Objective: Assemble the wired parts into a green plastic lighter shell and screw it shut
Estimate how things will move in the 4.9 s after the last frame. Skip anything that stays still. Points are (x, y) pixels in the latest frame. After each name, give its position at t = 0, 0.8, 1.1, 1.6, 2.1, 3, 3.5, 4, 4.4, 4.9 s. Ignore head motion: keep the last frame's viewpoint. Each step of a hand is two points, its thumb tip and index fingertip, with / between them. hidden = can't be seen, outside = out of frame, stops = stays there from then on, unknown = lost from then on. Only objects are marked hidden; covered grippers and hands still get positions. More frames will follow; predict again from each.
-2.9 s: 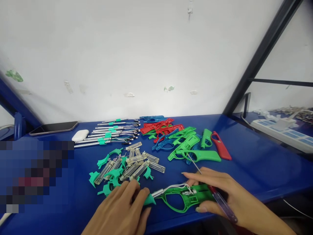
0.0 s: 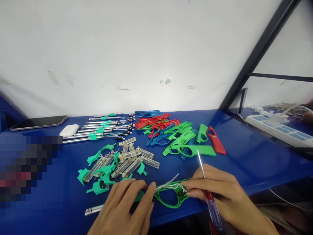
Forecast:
metal nozzle tube with teal collar and wires: (136, 196) (138, 198) (139, 198) (139, 197) (137, 196) (138, 195) (140, 196) stops
screwdriver with red and purple handle: (208, 192) (212, 195) (213, 195) (213, 196) (212, 195) (211, 194) (213, 194) (214, 191) (217, 190) (216, 188)
teal plastic trigger piece: (125, 180) (125, 180) (125, 180) (125, 180) hidden hidden (174, 197) (175, 195) (178, 193) (179, 193)
left hand: (145, 198)/(159, 185) (156, 186)/(163, 193) (156, 186)/(165, 191) (154, 188)/(168, 190) (140, 186)/(160, 175) unknown
right hand: (190, 193)/(181, 187) (192, 189)/(184, 186) (194, 190)/(185, 186) (195, 185)/(185, 182) (193, 189)/(183, 185) (193, 190)/(183, 186) (194, 189)/(184, 185) (193, 190)/(186, 184) (194, 191)/(189, 182) (193, 192)/(188, 182)

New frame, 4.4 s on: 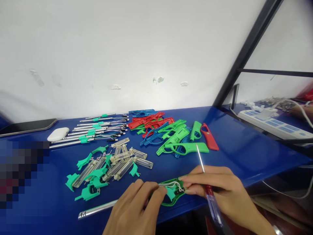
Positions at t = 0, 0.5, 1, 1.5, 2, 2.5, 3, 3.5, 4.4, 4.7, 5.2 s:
metal nozzle tube with teal collar and wires: (134, 197) (133, 198) (135, 198) (134, 198) (134, 197) (134, 195) (134, 193) (135, 189) (136, 190) (136, 192) (135, 195)
left hand: (150, 202)/(165, 189) (153, 201)/(166, 189) (150, 202)/(167, 194) (151, 201)/(168, 192) (147, 195)/(165, 188) (145, 191)/(166, 183) (144, 190)/(165, 182) (144, 187)/(165, 182) (147, 190)/(166, 185) stops
right hand: (186, 190)/(180, 181) (185, 191)/(180, 182) (185, 192)/(180, 183) (185, 191)/(180, 186) (184, 193)/(178, 186) (183, 192)/(175, 185) (184, 194)/(177, 188) (183, 193)/(176, 188) (186, 195)/(179, 190) stops

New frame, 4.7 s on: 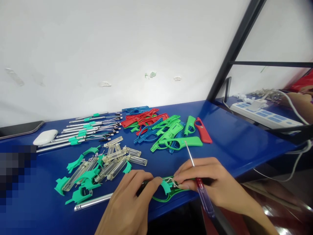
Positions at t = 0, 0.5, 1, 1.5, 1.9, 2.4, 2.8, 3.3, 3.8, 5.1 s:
metal nozzle tube with teal collar and wires: (129, 191) (129, 194) (129, 195) (129, 195) (129, 197) (129, 197) (129, 196) (130, 197) (129, 196) (131, 202)
screwdriver with red and purple handle: (199, 181) (198, 182) (197, 183) (198, 183) (198, 184) (197, 183) (196, 183) (200, 180) (191, 181) (186, 171)
left hand: (140, 189)/(161, 181) (141, 189)/(161, 183) (139, 192)/(161, 185) (139, 191)/(162, 182) (139, 193)/(161, 188) (140, 190)/(161, 184) (138, 192)/(160, 185) (140, 191)/(160, 186) (138, 196)/(159, 190) (141, 194)/(158, 189)
right hand: (179, 189)/(172, 185) (179, 190)/(171, 186) (180, 198)/(170, 185) (180, 196)/(171, 188) (180, 194)/(170, 185) (179, 192)/(169, 184) (180, 191)/(169, 184) (181, 184)/(171, 176) (185, 175)/(166, 178) (187, 164)/(162, 160)

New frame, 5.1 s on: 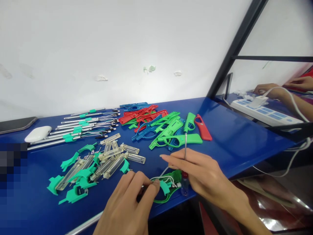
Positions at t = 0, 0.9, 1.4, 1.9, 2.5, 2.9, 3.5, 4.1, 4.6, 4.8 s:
screwdriver with red and purple handle: (185, 170) (186, 172) (198, 167) (196, 182) (196, 182) (195, 182) (196, 180) (198, 180) (199, 181) (200, 182)
left hand: (138, 193)/(156, 187) (140, 192)/(159, 185) (140, 194)/(160, 186) (144, 194)/(159, 184) (153, 197)/(160, 191) (155, 187)/(159, 190) (159, 188)/(167, 184) (157, 190)/(166, 183) (153, 192)/(168, 183) (144, 194)/(167, 186)
right hand: (186, 162)/(161, 158) (186, 165)/(161, 160) (182, 166)/(169, 155) (179, 182)/(168, 172) (178, 184)/(168, 176) (178, 182)/(168, 173) (191, 173)/(169, 171) (185, 175)/(171, 169) (182, 179)/(173, 172) (179, 179)/(174, 171)

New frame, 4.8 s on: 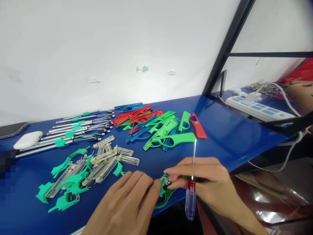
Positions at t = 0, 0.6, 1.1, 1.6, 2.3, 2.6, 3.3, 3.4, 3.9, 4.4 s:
left hand: (136, 198)/(160, 188) (143, 196)/(161, 186) (139, 192)/(160, 187) (150, 198)/(162, 187) (158, 202)/(163, 189) (160, 200)/(163, 190) (153, 199)/(161, 193) (153, 198)/(160, 193) (154, 196)/(161, 192) (156, 193)/(161, 191)
right hand: (172, 181)/(165, 173) (171, 181)/(166, 173) (170, 187)/(166, 181) (169, 190)/(167, 181) (175, 185)/(170, 188) (178, 184)/(171, 187) (188, 176)/(170, 186) (189, 176)/(170, 185) (189, 176)/(171, 186) (184, 180)/(168, 186)

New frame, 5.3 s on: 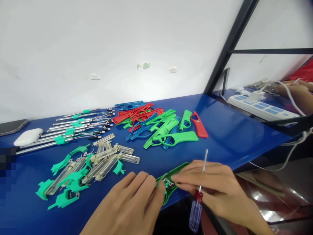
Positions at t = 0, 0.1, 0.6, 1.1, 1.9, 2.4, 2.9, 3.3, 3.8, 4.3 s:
metal nozzle tube with teal collar and wires: (129, 206) (129, 206) (128, 204) (128, 204) (126, 203) (127, 203) (127, 202) (124, 203) (123, 203) (122, 202)
screwdriver with red and purple handle: (200, 191) (201, 189) (200, 190) (195, 188) (195, 186) (194, 188) (195, 190) (196, 196) (200, 202) (199, 202)
left hand: (159, 199)/(164, 187) (159, 200)/(163, 188) (157, 202)/(163, 189) (148, 191)/(161, 189) (136, 191)/(162, 185) (136, 191)/(162, 186) (137, 190)/(163, 186) (150, 193)/(161, 187) (152, 190)/(163, 186) (136, 192)/(147, 178)
right hand: (183, 183)/(171, 180) (183, 183)/(173, 179) (185, 182)/(172, 186) (187, 179)/(166, 177) (184, 177)/(168, 177) (182, 179)/(167, 177) (184, 177)/(168, 184) (182, 185)/(171, 182) (184, 189)/(173, 191) (179, 192)/(172, 190)

